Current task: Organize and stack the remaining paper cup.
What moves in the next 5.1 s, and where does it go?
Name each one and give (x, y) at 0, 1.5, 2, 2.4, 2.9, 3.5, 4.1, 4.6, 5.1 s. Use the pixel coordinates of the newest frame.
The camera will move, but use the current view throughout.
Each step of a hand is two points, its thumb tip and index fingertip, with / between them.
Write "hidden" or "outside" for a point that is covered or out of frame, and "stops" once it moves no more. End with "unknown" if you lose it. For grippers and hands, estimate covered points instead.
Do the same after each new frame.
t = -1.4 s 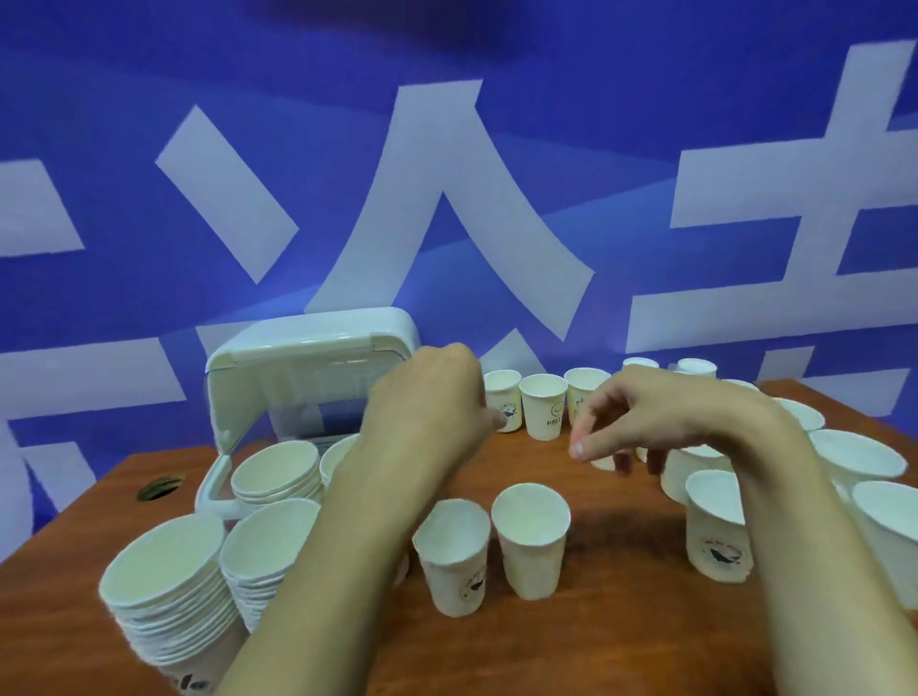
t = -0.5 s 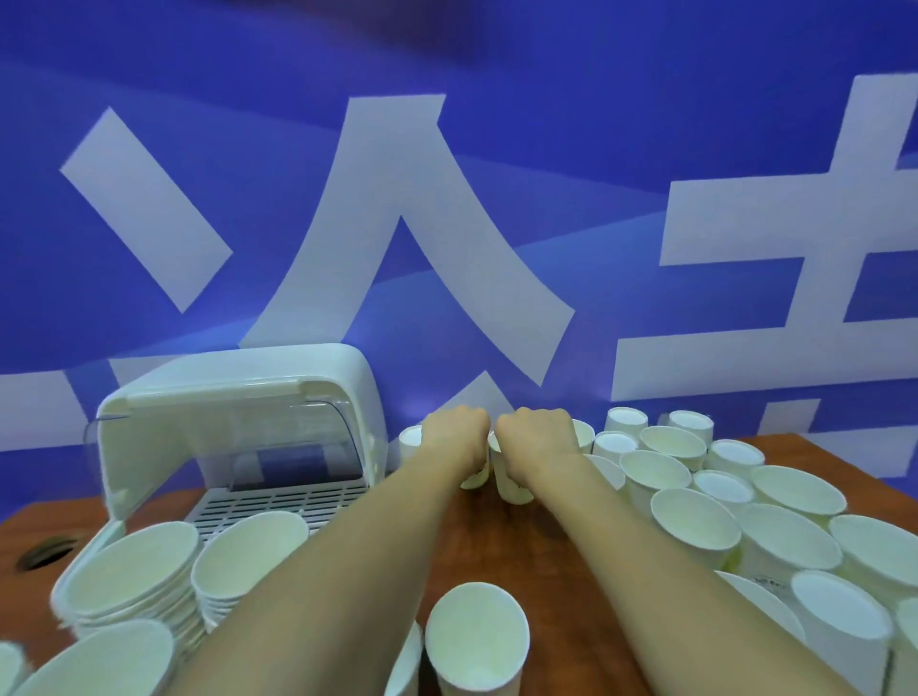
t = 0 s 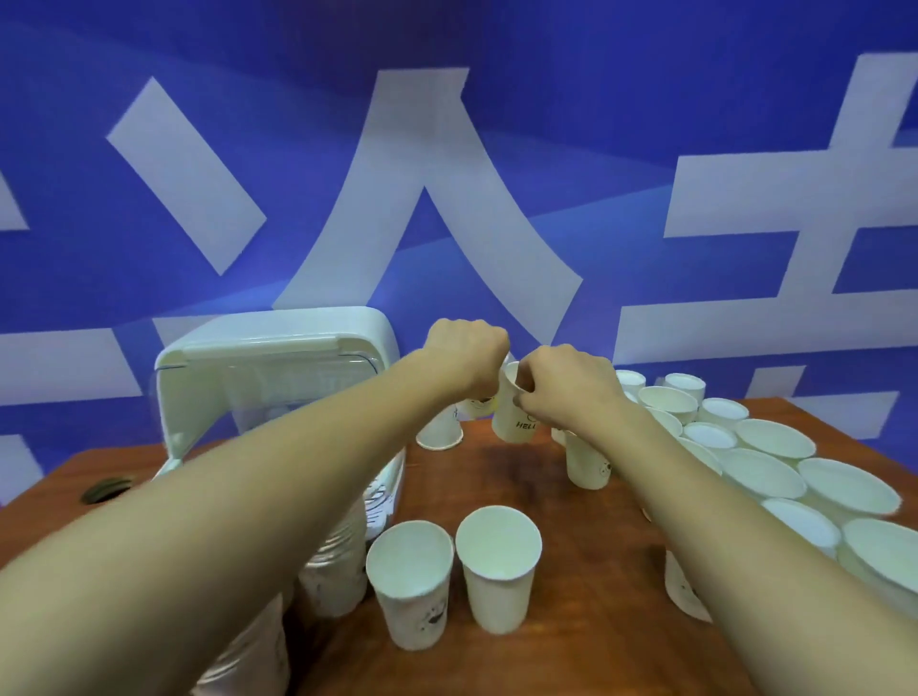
white paper cup with whale logo: (479, 397) (415, 584) (410, 569) (410, 569) (410, 569) (410, 569) (410, 569) hidden hidden
white HELLO paper cup: (514, 406) (491, 558) (498, 561) (498, 561) (498, 561) (498, 561) (498, 561) hidden hidden
white paper cup with whale logo: (439, 429) (439, 429) (439, 429) (445, 431) (448, 428) (481, 470) (429, 429) (403, 532) (413, 589)
white Bear paper cup: (570, 412) (570, 412) (570, 412) (558, 411) (549, 415) (523, 439) (528, 417) (496, 509) (480, 569)
left hand: (476, 364)/(480, 365) (445, 593)/(426, 586) (468, 412)/(448, 399) (458, 415)/(462, 396) (436, 428)/(446, 402) (502, 446)/(481, 437) (448, 399)/(430, 397) (422, 523)/(413, 504) (409, 585)/(410, 571)
right hand: (526, 390)/(530, 390) (482, 572)/(499, 585) (524, 397)/(540, 419) (562, 396)/(566, 394) (557, 403)/(554, 399) (520, 430)/(528, 429) (536, 401)/(530, 392) (512, 502)/(508, 495) (488, 577)/(489, 579)

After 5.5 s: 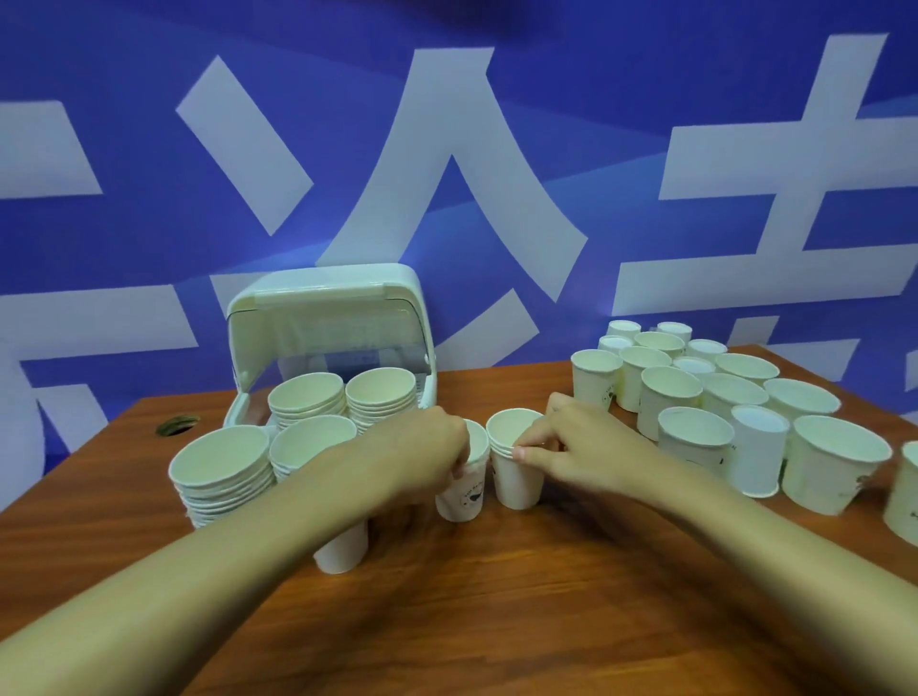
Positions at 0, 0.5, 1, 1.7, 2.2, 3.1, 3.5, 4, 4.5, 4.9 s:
white paper cup with dark logo: (594, 377) (594, 377) (602, 385) (514, 349) (461, 420) (463, 446) stops
white paper cup with whale logo: (694, 435) (694, 435) (664, 435) (572, 352) (515, 398) (522, 431) stops
white paper cup: (667, 396) (667, 396) (667, 396) (667, 396) (667, 396) (667, 396) (687, 403) (663, 425) (647, 436) (563, 373)
white paper cup with percent sign: (755, 451) (755, 451) (755, 451) (755, 451) (755, 451) (755, 451) (760, 452) (765, 465) (720, 461) (615, 387)
left hand: (441, 460)/(448, 472) (570, 374)/(557, 374) (593, 363)/(591, 366) (516, 320)/(492, 328) (466, 415)/(441, 423) (533, 393)/(505, 389) (677, 410)/(674, 397) (650, 403)/(655, 400) (641, 404)/(641, 403) (558, 341)/(538, 352)
right hand: (516, 449)/(513, 455) (642, 416)/(655, 402) (660, 416)/(679, 423) (587, 348)/(591, 351) (528, 396)/(534, 401) (544, 405)/(542, 408) (743, 421)/(752, 414) (736, 410)/(758, 412) (690, 430)/(701, 427) (605, 362)/(611, 367)

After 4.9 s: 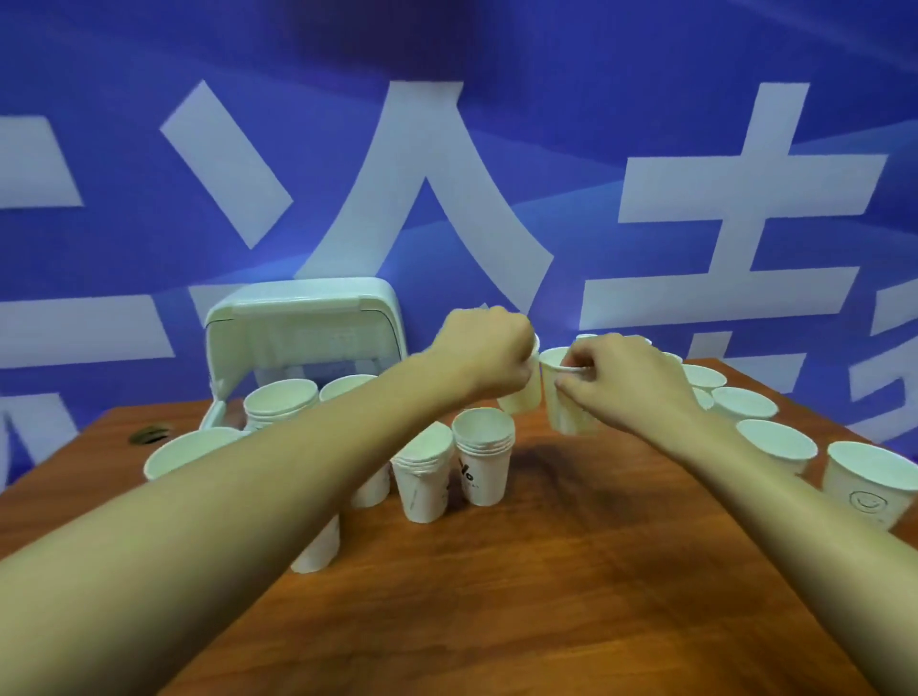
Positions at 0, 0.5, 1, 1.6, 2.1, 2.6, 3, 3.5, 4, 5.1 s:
white paper cup: (522, 379) (426, 401) (423, 464) (431, 463) (431, 462) (431, 460) (431, 460) (431, 460) hidden hidden
white paper cup with percent sign: (567, 390) (475, 393) (469, 442) (487, 456) (491, 453) (495, 450) (495, 450) (495, 450) hidden hidden
white paper cup with percent sign: (775, 446) (775, 446) (775, 446) (775, 446) (775, 446) (791, 465) (761, 457) (590, 363) (437, 394) (430, 460)
white HELLO paper cup: (869, 485) (869, 485) (869, 485) (869, 485) (869, 485) (853, 489) (799, 465) (624, 380) (492, 399) (497, 454)
left hand: (519, 349)/(500, 359) (435, 365)/(405, 370) (431, 438)/(420, 438) (429, 462)/(419, 460) (661, 400)/(643, 390) (781, 463)/(775, 445) (754, 445)/(746, 441) (582, 338)/(571, 340) (424, 376)/(413, 378) (565, 391)/(546, 390)
right hand: (561, 369)/(567, 373) (483, 382)/(489, 385) (466, 431)/(472, 437) (479, 450)/(485, 455) (644, 385)/(640, 383) (851, 461)/(857, 448) (811, 442)/(829, 460) (637, 356)/(635, 355) (494, 388)/(501, 384) (599, 385)/(604, 386)

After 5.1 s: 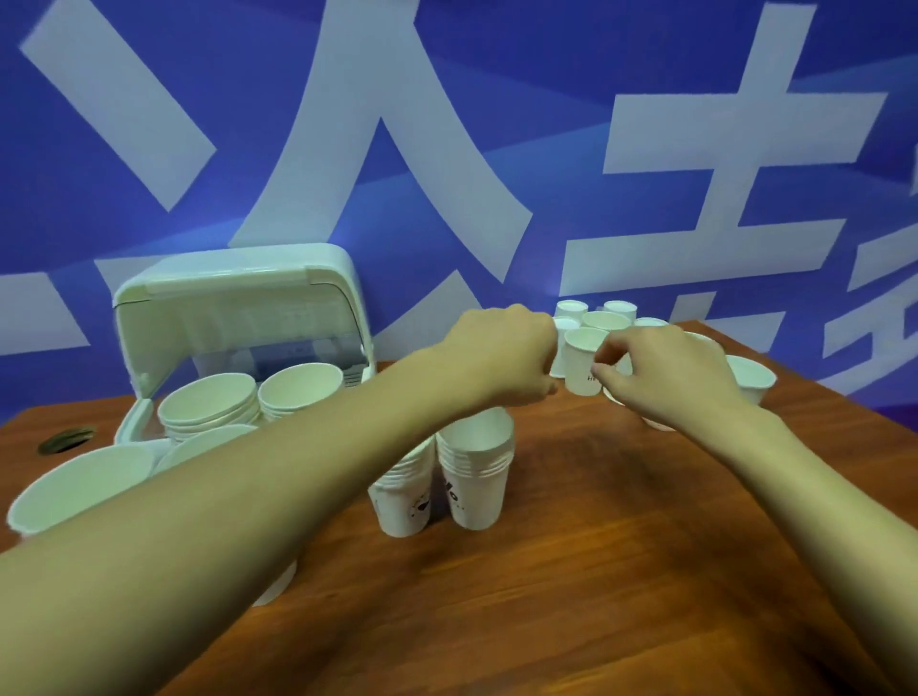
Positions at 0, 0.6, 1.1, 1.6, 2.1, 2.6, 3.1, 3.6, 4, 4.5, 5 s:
white HELLO paper cup: (584, 360) (591, 364) (589, 378) (517, 342) (439, 344) (397, 394) (406, 419) (413, 440) (409, 435) stops
white paper cup with whale logo: hidden (668, 398) (657, 397) (563, 342) (499, 332) (470, 376) (468, 405) (466, 428) (462, 427) (466, 428) (474, 426)
left hand: (556, 373)/(533, 372) (599, 348)/(599, 329) (592, 349)/(591, 346) (537, 315)/(524, 319) (465, 318)/(449, 319) (425, 357)/(413, 349) unknown
right hand: (592, 362)/(597, 363) (660, 356)/(670, 342) (658, 381)/(660, 366) (569, 327)/(564, 325) (520, 327)/(516, 326) (489, 370)/(481, 367) unknown

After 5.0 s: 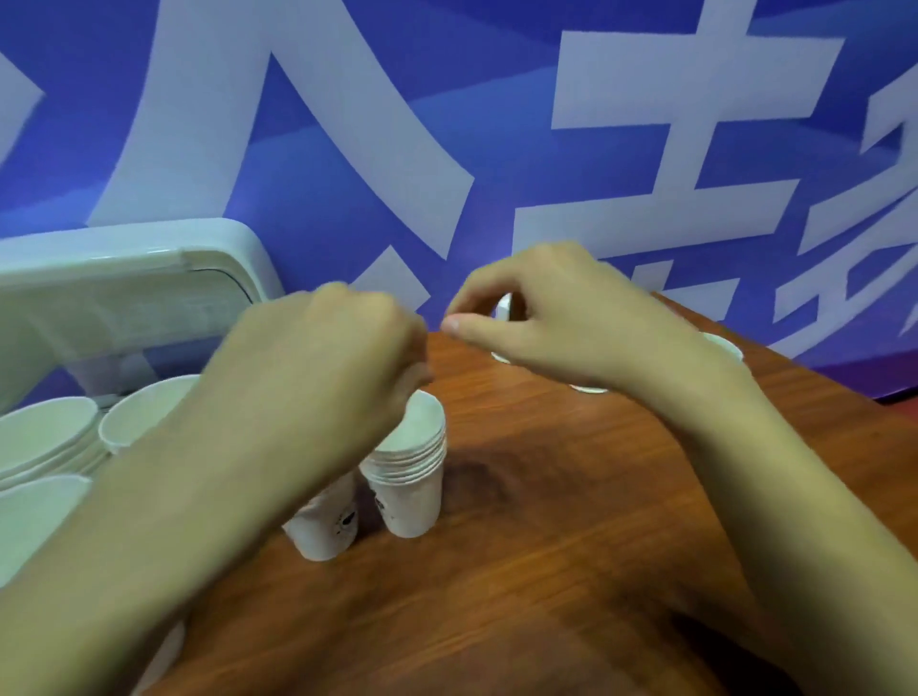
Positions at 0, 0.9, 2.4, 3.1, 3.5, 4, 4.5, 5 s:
white HELLO paper cup: (591, 354) (602, 356) (568, 401) (396, 327) (302, 369) (307, 428) (309, 455) (313, 455)
white paper cup with whale logo: (697, 369) (687, 382) (629, 401) (464, 314) (405, 344) (397, 398) (393, 429) (396, 432)
left hand: (430, 355)/(410, 354) (585, 353)/(581, 340) (596, 361)/(589, 346) (410, 297)/(389, 291) (307, 337)/(279, 329) (308, 419)/(287, 416) (328, 426)/(292, 456) (328, 446)/(295, 477)
right hand: (443, 319)/(449, 327) (665, 367)/(685, 338) (625, 387)/(629, 372) (472, 291)/(465, 288) (417, 318)/(410, 321) (403, 384)/(397, 389) (376, 418)/(389, 425) (385, 435)/(397, 439)

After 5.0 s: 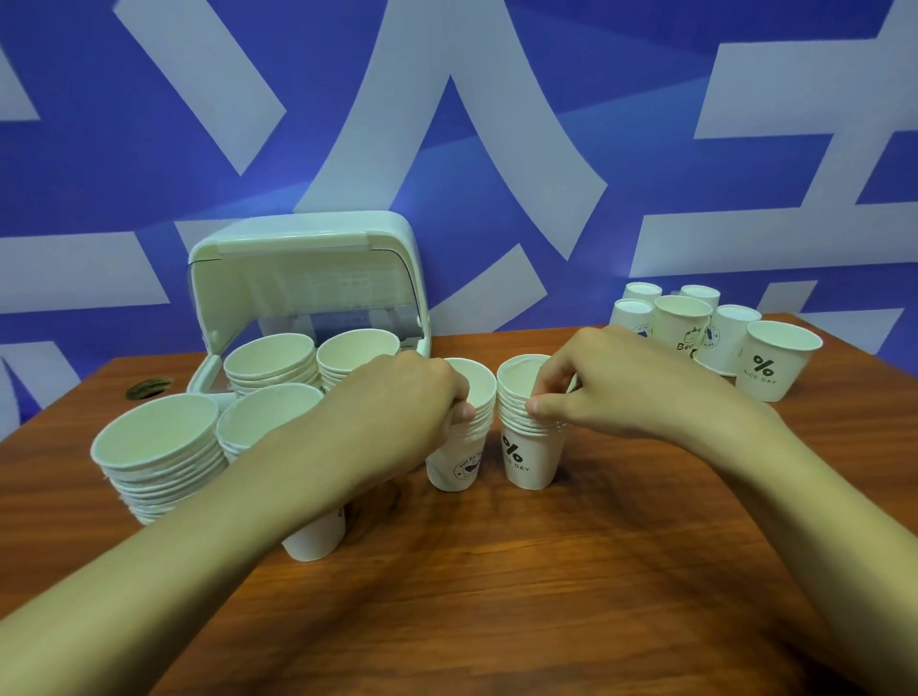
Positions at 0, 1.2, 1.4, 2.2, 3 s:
white HELLO paper cup: (463, 402) (447, 390) (447, 390) (447, 390) hidden
white Bear paper cup: (678, 326) (703, 325) (707, 319) (615, 248) (451, 375)
white paper cup with percent sign: (775, 360) (772, 369) (765, 364) (651, 278) (528, 377)
left hand: (477, 396)/(451, 414) (684, 318)/(687, 297) (676, 320)/(677, 310) (595, 226)/(572, 236) (461, 379)/(453, 377)
right hand: (523, 394)/(529, 402) (752, 346)/(765, 328) (761, 345)/(767, 326) (658, 241)/(655, 247) (528, 367)/(531, 375)

